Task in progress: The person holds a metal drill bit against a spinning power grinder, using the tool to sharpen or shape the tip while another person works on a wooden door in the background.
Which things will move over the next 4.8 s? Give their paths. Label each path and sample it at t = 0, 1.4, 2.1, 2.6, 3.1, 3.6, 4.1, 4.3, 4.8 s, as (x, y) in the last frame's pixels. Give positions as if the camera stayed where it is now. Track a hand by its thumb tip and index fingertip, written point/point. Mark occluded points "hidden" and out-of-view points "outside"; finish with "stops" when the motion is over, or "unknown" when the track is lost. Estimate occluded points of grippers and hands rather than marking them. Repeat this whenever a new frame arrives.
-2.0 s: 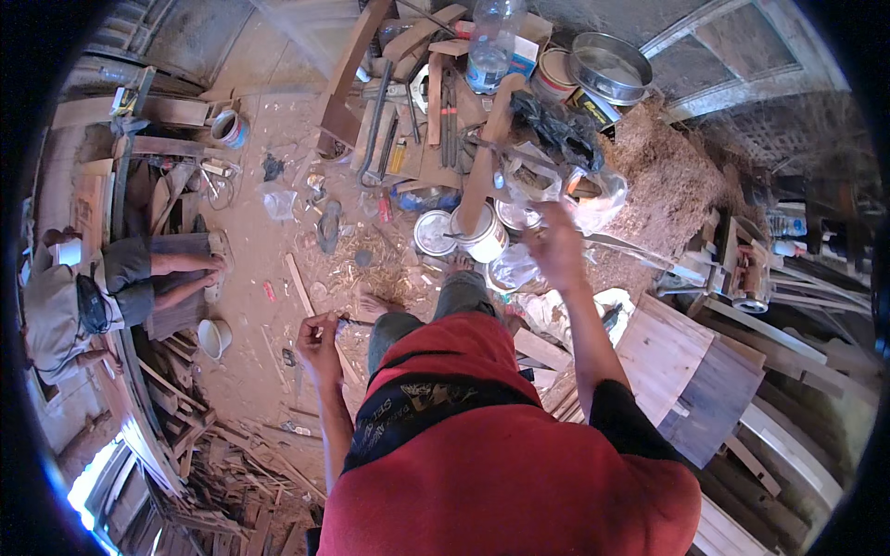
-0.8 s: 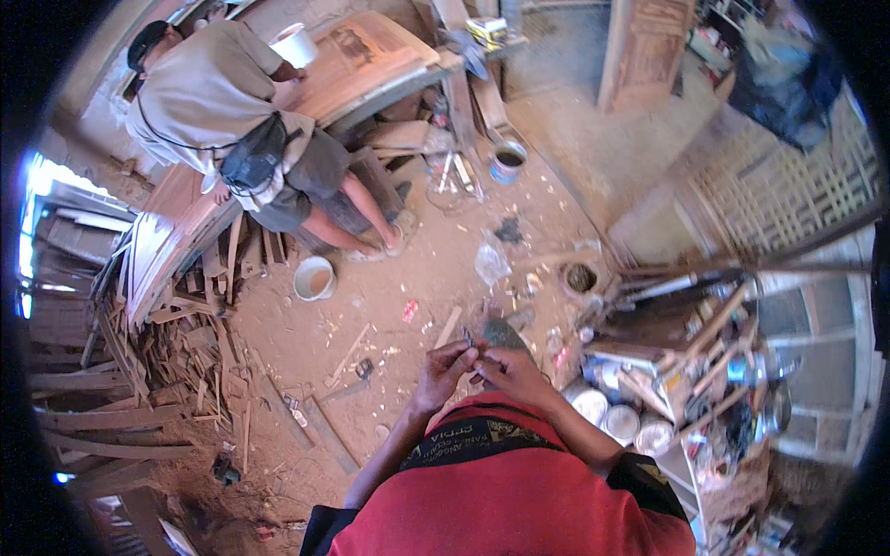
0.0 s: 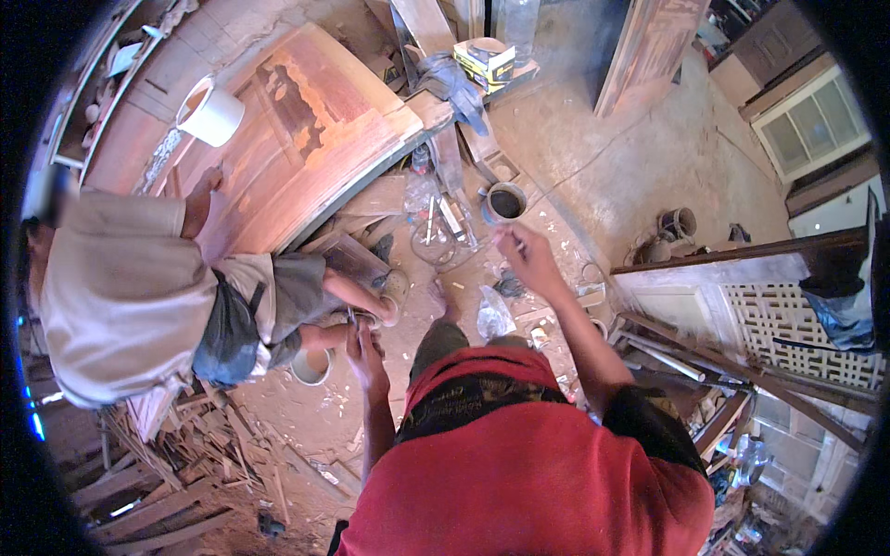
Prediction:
metal twist drill bit: (353, 322) (328, 159) (327, 149) (327, 147) (340, 137) (358, 135) (412, 129) (439, 121) (462, 105)
red and black angle grinder: hidden hidden hidden (379, 56) (392, 43) (385, 101) (447, 104) (469, 99) (493, 90)
left hand: (363, 325)/(370, 324) (338, 157)/(318, 160) (338, 147)/(319, 150) (335, 150)/(318, 147) (362, 132)/(353, 132) (383, 131)/(375, 137) (448, 128)/(427, 136) (476, 124)/(446, 125) (499, 110)/(470, 111)
right hand: (499, 238)/(497, 233) (396, 161)/(401, 159) (391, 144)/(397, 149) (381, 55)/(382, 66) (387, 55)/(388, 45) (383, 98)/(384, 96) (460, 98)/(446, 108) (484, 91)/(470, 99) (510, 87)/(496, 87)

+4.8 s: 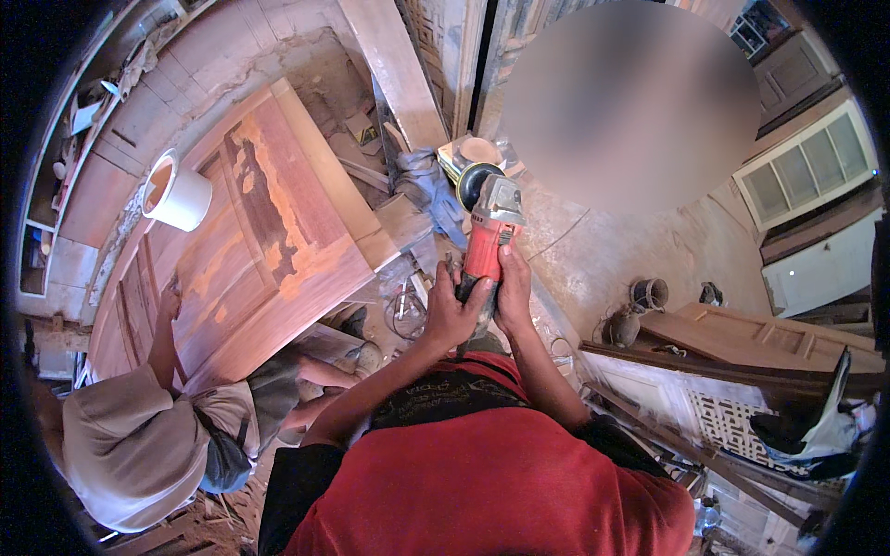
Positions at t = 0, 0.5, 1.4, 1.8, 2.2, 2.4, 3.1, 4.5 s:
metal twist drill bit: (451, 267) (414, 274) (369, 282) (375, 283) stops
red and black angle grinder: (485, 247) (500, 242) (470, 258) (425, 267) (414, 272) (411, 275) stops
left hand: (490, 282)/(458, 271) (506, 279)/(474, 262) (371, 301)/(373, 293) (378, 298)/(386, 293) stops
right hand: (505, 247)/(489, 235) (524, 234)/(500, 242) (457, 264)/(466, 244) (409, 278)/(420, 256) (402, 288)/(412, 266) (399, 291)/(410, 269) (394, 298)/(409, 269) (393, 293)/(415, 261)

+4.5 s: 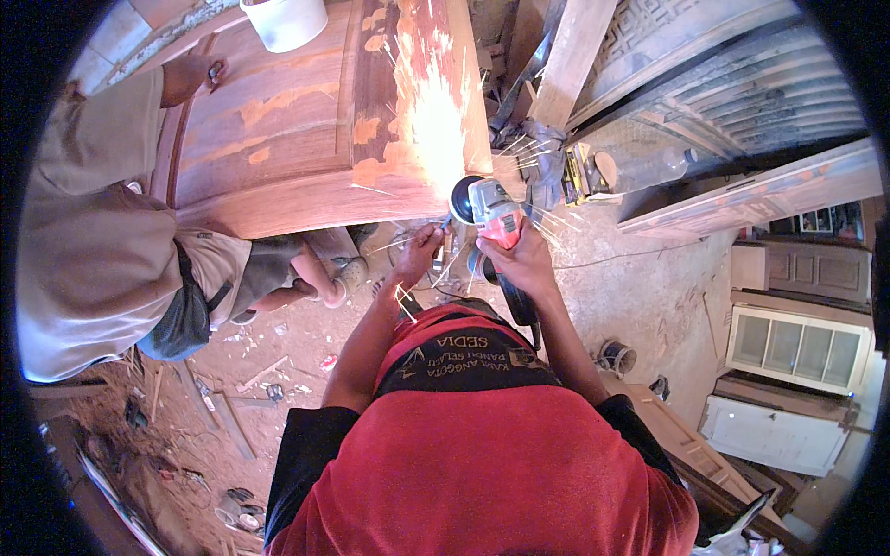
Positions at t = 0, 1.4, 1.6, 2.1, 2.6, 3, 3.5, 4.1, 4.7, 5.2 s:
red and black angle grinder: (502, 229) (499, 235) (495, 233) (509, 226) (516, 215) (500, 229) (531, 213) (537, 237) (537, 235) (557, 245)
right hand: (481, 243)/(510, 225) (480, 250)/(508, 234) (477, 249)/(508, 230) (489, 239)/(513, 225) (495, 226)/(513, 215) (481, 243)/(506, 226) (509, 220)/(532, 209) (520, 244)/(536, 235) (519, 240)/(535, 234) (544, 245)/(556, 235)

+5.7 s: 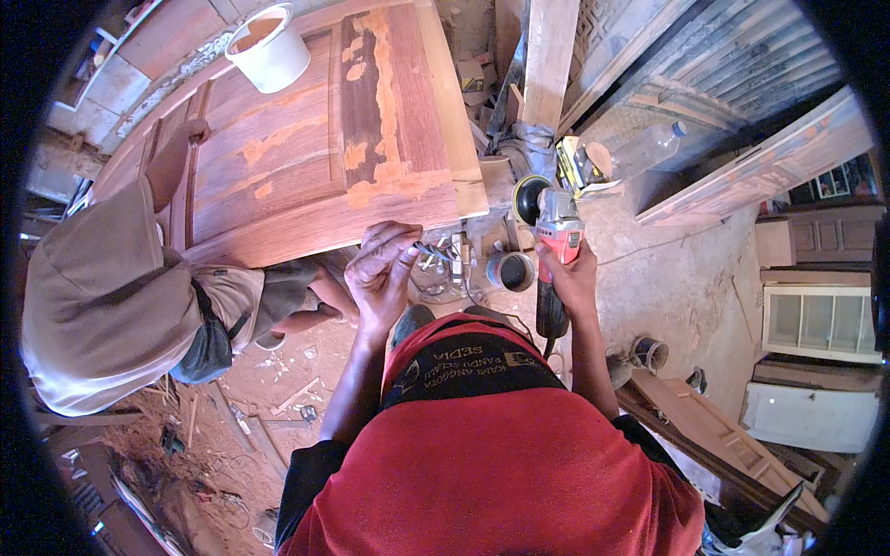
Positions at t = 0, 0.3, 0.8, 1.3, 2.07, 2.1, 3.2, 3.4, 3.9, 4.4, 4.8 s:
metal twist drill bit: (432, 250) (437, 252) (436, 231) stops
red and black angle grinder: (556, 245) (558, 245) (538, 243) (503, 236) (487, 239) (487, 239) (499, 233) (489, 239) (505, 228) (491, 234) (493, 235)
left hand: (421, 248)/(418, 235) (419, 250)/(417, 236) (429, 250)/(436, 246) (433, 245)/(433, 238) stops
right hand: (539, 247)/(554, 236) (542, 249)/(553, 237) (522, 247)/(538, 237) (484, 248)/(503, 231) (469, 254)/(499, 235) (469, 254)/(498, 235) (481, 248)/(504, 233) (472, 256)/(497, 240) (481, 241)/(508, 226) (474, 250)/(504, 236) (476, 253)/(502, 234)

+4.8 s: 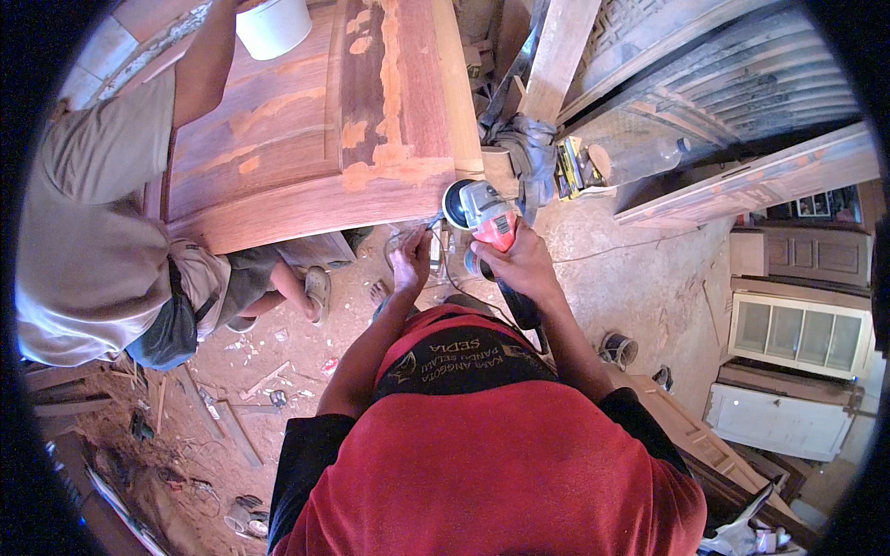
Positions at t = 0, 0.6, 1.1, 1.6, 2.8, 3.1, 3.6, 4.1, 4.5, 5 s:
metal twist drill bit: (434, 220) (437, 217) (431, 222) (432, 223) (423, 241) (428, 250) (431, 245) (427, 230) (426, 213) (435, 220)
red and black angle grinder: (495, 229) (507, 220) (492, 230) (490, 231) (565, 246) (569, 250) (568, 248) (568, 246) (561, 242) (510, 231)
left hand: (428, 235)/(425, 226) (428, 233)/(425, 223) (429, 234)/(426, 227) (429, 233)/(426, 224) (429, 249)/(442, 244) (439, 270)/(452, 255) (434, 278)/(465, 267) (423, 265)/(452, 260) (423, 237)/(431, 238) (429, 234)/(429, 232)
right hand: (478, 247)/(503, 228) (484, 231)/(514, 215) (472, 244)/(504, 224) (475, 249)/(502, 229) (550, 249)/(565, 242) (554, 252)/(567, 244) (552, 254)/(568, 246) (553, 251)/(566, 244) (546, 246)/(561, 238) (493, 243)/(513, 227)

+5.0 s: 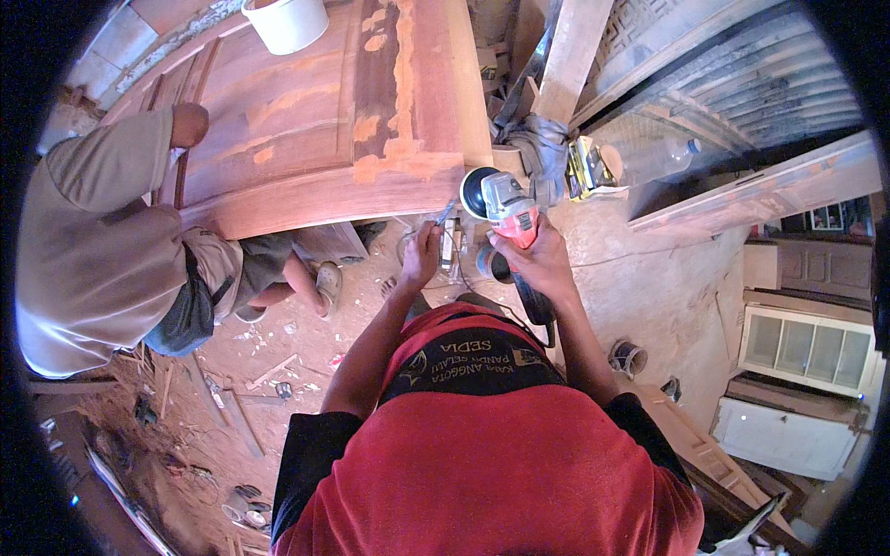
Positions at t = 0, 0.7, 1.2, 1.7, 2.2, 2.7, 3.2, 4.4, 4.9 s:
red and black angle grinder: (516, 227) (499, 230) (494, 235) (493, 227) (502, 226) (506, 217) (500, 214) (500, 208) (491, 219)
right hand: (498, 237)/(519, 223) (481, 249)/(510, 228) (477, 253)/(509, 231) (479, 244)/(506, 224) (483, 246)/(516, 221) (485, 235)/(521, 214) (482, 230)/(517, 208) (480, 226)/(516, 202) (474, 237)/(509, 213)

